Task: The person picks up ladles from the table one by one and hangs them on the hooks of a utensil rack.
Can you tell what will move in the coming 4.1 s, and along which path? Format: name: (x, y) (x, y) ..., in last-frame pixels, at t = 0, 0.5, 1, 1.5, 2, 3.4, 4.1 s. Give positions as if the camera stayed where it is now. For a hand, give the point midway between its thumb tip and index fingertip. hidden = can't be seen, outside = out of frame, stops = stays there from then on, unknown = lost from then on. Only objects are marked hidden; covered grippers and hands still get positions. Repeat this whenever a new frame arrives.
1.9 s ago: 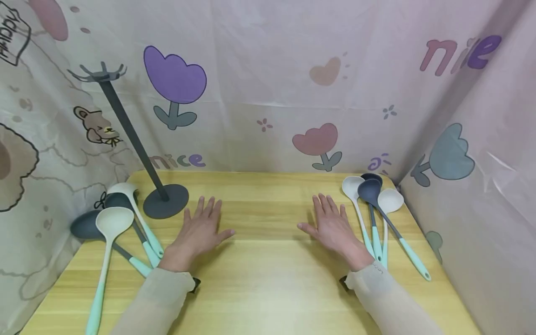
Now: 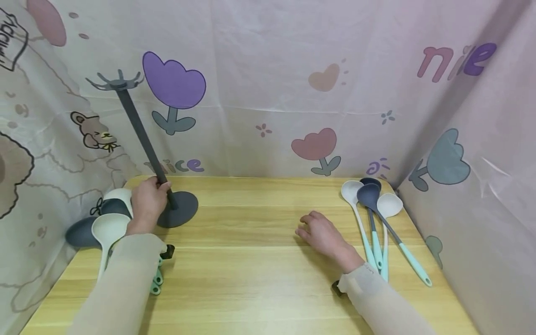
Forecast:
dark gray utensil rack: (146, 146) (187, 152) (227, 160) (246, 164) (252, 165) (259, 168) (259, 169)
left hand: (158, 184) (194, 190) (229, 200) (246, 203) (250, 204) (256, 202) (256, 187)
right hand: (294, 228) (295, 228) (296, 228) (296, 228) (296, 229) (340, 224) (363, 236)

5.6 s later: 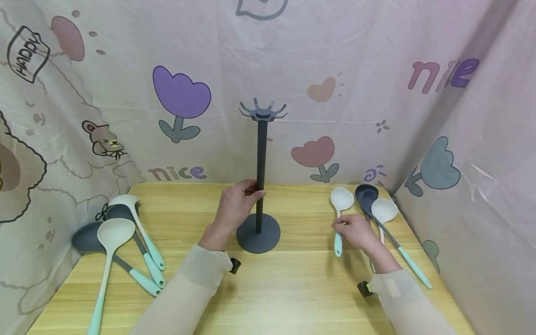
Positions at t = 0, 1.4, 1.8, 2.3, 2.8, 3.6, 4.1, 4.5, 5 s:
dark gray utensil rack: (261, 173) (269, 175) (268, 175) (269, 175) (270, 175) stops
white ladle with mint handle: (338, 221) (333, 201) (325, 193) (321, 192) (318, 191) (315, 190) (314, 190) (311, 189) (298, 186)
left hand: (258, 191) (265, 183) (265, 183) (265, 182) (267, 174) unknown
right hand: (329, 227) (323, 199) (314, 190) (310, 186) (307, 185) (305, 184) (303, 183) (301, 182) (285, 177)

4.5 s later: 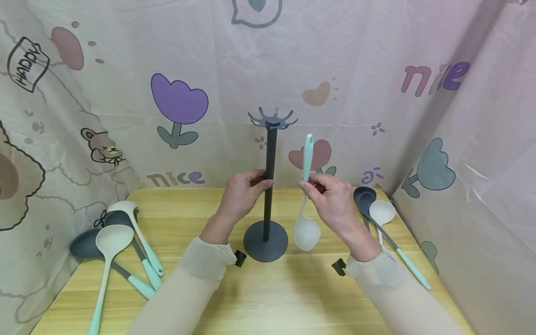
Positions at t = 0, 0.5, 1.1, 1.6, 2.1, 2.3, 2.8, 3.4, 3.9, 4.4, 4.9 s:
white ladle with mint handle: (305, 190) (292, 187) (277, 187) (274, 188) (273, 187) (273, 187) (270, 187) stops
left hand: (267, 179) (267, 178) (267, 178) (267, 177) (266, 178) (267, 178) (249, 153) (256, 123) stops
right hand: (298, 184) (282, 180) (266, 179) (263, 180) (264, 181) (263, 181) (263, 183) (263, 185) (262, 186) (268, 190) (326, 210)

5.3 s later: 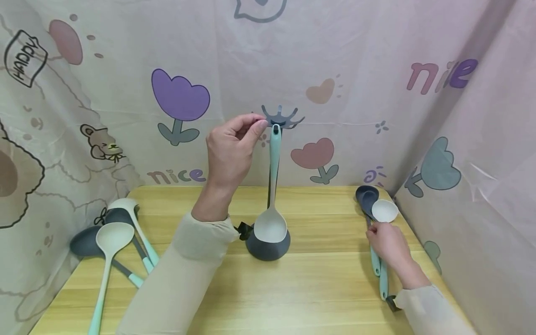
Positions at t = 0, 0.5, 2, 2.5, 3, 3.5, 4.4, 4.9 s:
dark ladle with mint handle: (379, 224) (392, 236) (341, 211) (327, 202) (313, 191) (304, 185) (297, 185) (294, 185)
right hand: (366, 235) (394, 245) (326, 212) (318, 195) (304, 181) (293, 171) (284, 170) (281, 170)

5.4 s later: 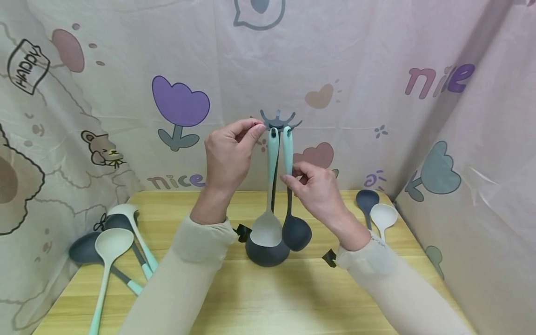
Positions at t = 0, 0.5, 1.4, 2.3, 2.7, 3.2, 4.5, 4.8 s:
dark spoon with mint handle: (369, 224) (369, 224) (369, 224) (369, 233) (366, 233) (351, 222) (324, 181) (325, 173)
right hand: (279, 176) (283, 181) (359, 224) (371, 245) (367, 244) (341, 223) (313, 168) (311, 165)

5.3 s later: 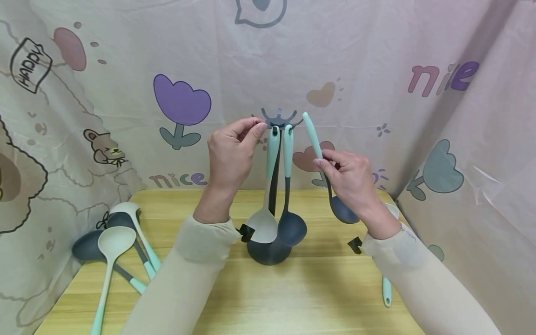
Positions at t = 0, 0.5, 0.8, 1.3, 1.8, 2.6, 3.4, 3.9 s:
dark spoon with mint handle: (324, 167) (323, 167) (320, 168) (316, 170) (306, 172) (296, 173) stops
right hand: (311, 159) (309, 158) (308, 158) (304, 159) (295, 163) (287, 166) (342, 208) (386, 253)

